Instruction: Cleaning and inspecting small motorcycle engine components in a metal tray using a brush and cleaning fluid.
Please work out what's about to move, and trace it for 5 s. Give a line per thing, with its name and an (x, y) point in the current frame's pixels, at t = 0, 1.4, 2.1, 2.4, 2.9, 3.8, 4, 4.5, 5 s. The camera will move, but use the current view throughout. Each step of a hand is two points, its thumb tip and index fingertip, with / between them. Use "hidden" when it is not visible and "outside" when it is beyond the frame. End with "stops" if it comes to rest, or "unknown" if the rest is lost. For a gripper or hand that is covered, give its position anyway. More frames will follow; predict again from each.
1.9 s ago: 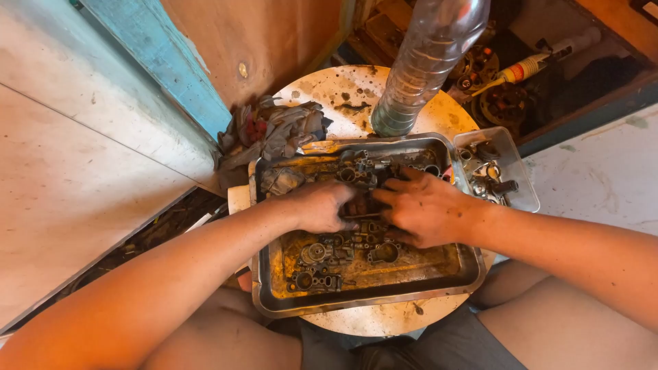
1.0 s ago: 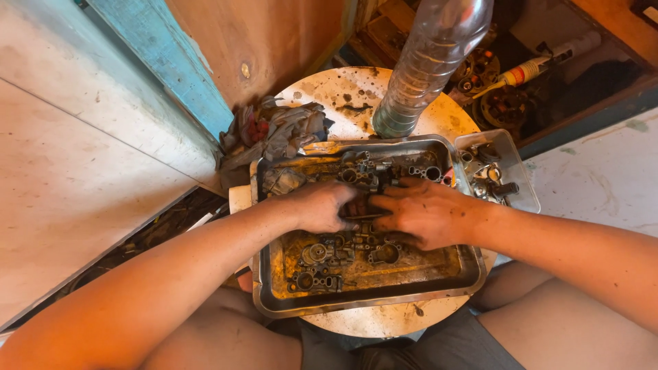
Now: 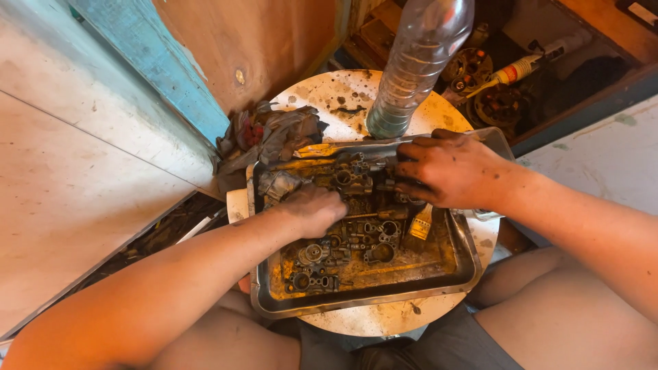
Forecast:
brown-handled screwdriver: (376, 214) (426, 192) (417, 195) (416, 198) (418, 200) (419, 205) stops
left hand: (320, 228)/(326, 224) (400, 227)/(401, 215) (398, 227)/(392, 217) (398, 228)/(388, 220) (399, 229)/(390, 220) (396, 232)/(388, 224) (395, 237)/(403, 210) (402, 235)/(407, 218) (402, 238)/(399, 226)
right hand: (398, 189)/(403, 174) (438, 192)/(413, 168) (429, 193)/(408, 184) (429, 197)/(411, 189) (429, 208)/(410, 194) (435, 216)/(398, 200) (424, 237)/(409, 186) (418, 237)/(414, 186) (420, 234)/(417, 200)

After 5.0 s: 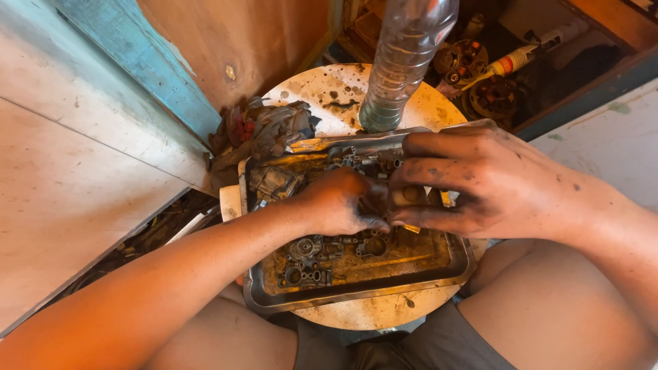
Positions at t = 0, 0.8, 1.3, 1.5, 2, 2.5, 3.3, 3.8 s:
brown-handled screwdriver: (402, 196) (398, 196) (399, 195) (394, 197) (393, 199) (398, 199) (391, 198) (389, 202)
left hand: (388, 230)/(386, 219) (387, 222)/(372, 220) (391, 222)/(382, 219) (383, 225)/(379, 221) (392, 225)/(380, 216) (389, 222)/(380, 219) (391, 226)/(389, 214) (388, 225)/(380, 218)
right hand: (397, 224)/(394, 189) (410, 230)/(377, 209) (391, 224)/(378, 171) (417, 224)/(383, 220) (418, 229)/(374, 213) (390, 235)/(378, 179) (421, 220)/(379, 206) (411, 231)/(369, 197)

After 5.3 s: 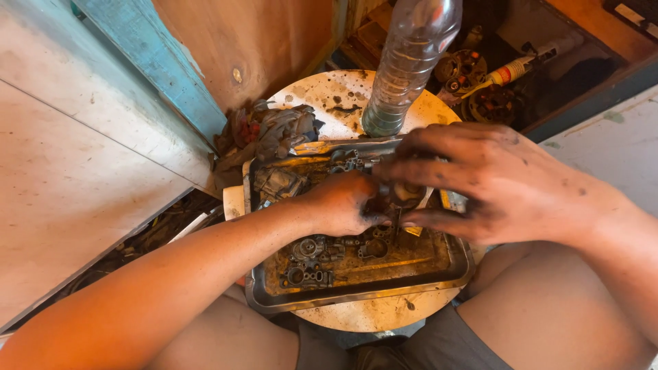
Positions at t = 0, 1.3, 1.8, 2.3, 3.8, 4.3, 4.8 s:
right hand: (404, 228)/(378, 172) (396, 223)/(406, 184) (403, 227)/(391, 189) (402, 231)/(384, 198) (422, 225)/(382, 205) (424, 224)/(378, 212) (420, 241)/(375, 196)

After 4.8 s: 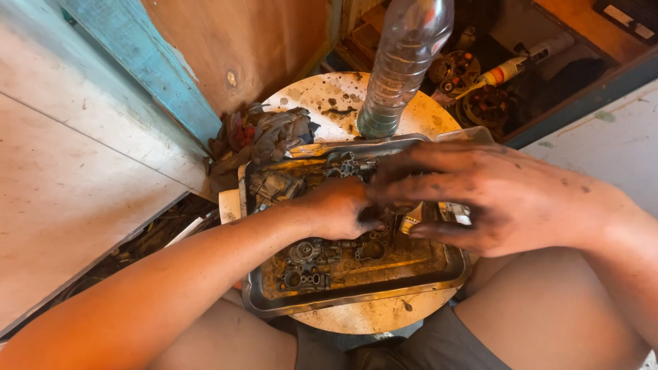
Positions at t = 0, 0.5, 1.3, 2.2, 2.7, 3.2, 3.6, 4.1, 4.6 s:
brown-handled screwdriver: (391, 200) (394, 199) (386, 198) (384, 202) (385, 200) (389, 197) (445, 159) (460, 200) (414, 195)
small dark metal carburetor part: (370, 214) (369, 214) (367, 216) (364, 214) (365, 214) (367, 214) (346, 206) (358, 223) hidden
left hand: (384, 229)/(376, 225) (379, 227)/(381, 229) (379, 231)/(380, 223) (374, 226)/(366, 229) (373, 225)/(381, 221) (374, 220)/(378, 222) (358, 222)/(354, 217) (366, 237)/(368, 216) (362, 239)/(355, 234)
right hand: (412, 242)/(367, 198) (384, 231)/(404, 178) (454, 202)/(370, 210) (374, 225)/(390, 182) (411, 215)/(396, 200) (383, 211)/(399, 189) (441, 162)/(452, 142) (480, 206)/(471, 174) (431, 206)/(436, 196)

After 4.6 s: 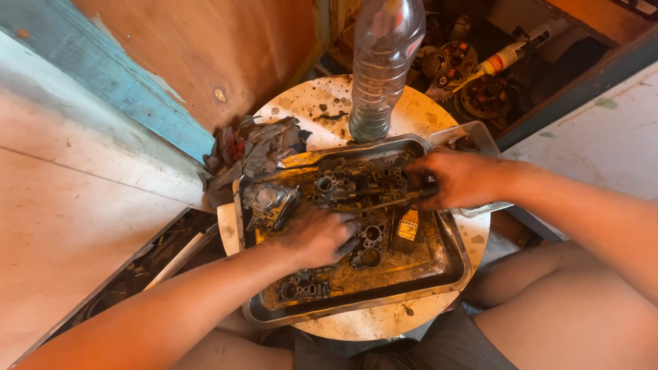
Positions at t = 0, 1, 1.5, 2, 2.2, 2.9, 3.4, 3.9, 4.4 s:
clear plastic bottle with blue cap: (382, 63) (382, 63) (382, 63) (382, 63) (382, 63) (382, 63) (382, 63) (382, 63) (372, 53)
brown-handled screwdriver: (403, 199) (380, 237) stops
small dark metal carburetor part: hidden hidden hidden hidden hidden hidden (328, 192) (319, 191) (309, 200)
left hand: (352, 248)/(346, 242) (336, 254)/(337, 249) (334, 237)/(339, 226) (330, 225)/(343, 209) (327, 227)/(342, 210) (324, 224)/(339, 209) (341, 203)/(344, 192) (334, 204)/(339, 191) (323, 212)/(330, 202)
right hand: (417, 211)/(422, 201) (393, 209)/(379, 183) (397, 210)/(390, 168) (397, 195)/(396, 156) (389, 194)/(381, 154) (390, 204)/(381, 207) (344, 198)/(340, 185) (414, 63)/outside (370, 91)/outside

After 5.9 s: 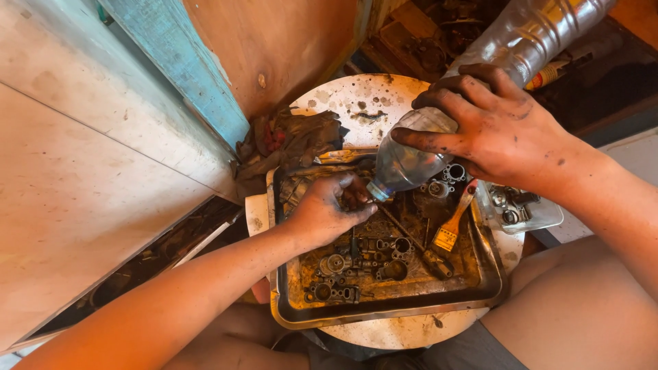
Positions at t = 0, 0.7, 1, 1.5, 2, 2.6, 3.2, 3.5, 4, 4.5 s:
clear plastic bottle with blue cap: (483, 82) (482, 81) (484, 80) (482, 81) (480, 81) (456, 80) (448, 79) (446, 76) (435, 75) (431, 81)
small dark metal carburetor part: (359, 196) (358, 195) (357, 196) (355, 196) (355, 194) (357, 195) (352, 194) (351, 199) (331, 233) (328, 256)
left hand: (373, 210)/(367, 203) (372, 209)/(367, 203) (372, 211)/(369, 203) (371, 205)/(372, 200) (374, 204)/(372, 196) (365, 201)/(375, 197) (364, 206)/(371, 195) (362, 211)/(365, 205) (336, 249)/(350, 243) (331, 270)/(340, 265)
right hand: (456, 148)/(398, 133) (457, 132)/(395, 133) (451, 143)/(395, 131) (446, 146)/(398, 128) (462, 153)/(398, 123) (442, 117)/(496, 23) (434, 113)/(486, 28) (436, 103)/(490, 28) (423, 100)/(467, 44) (423, 100)/(460, 47)

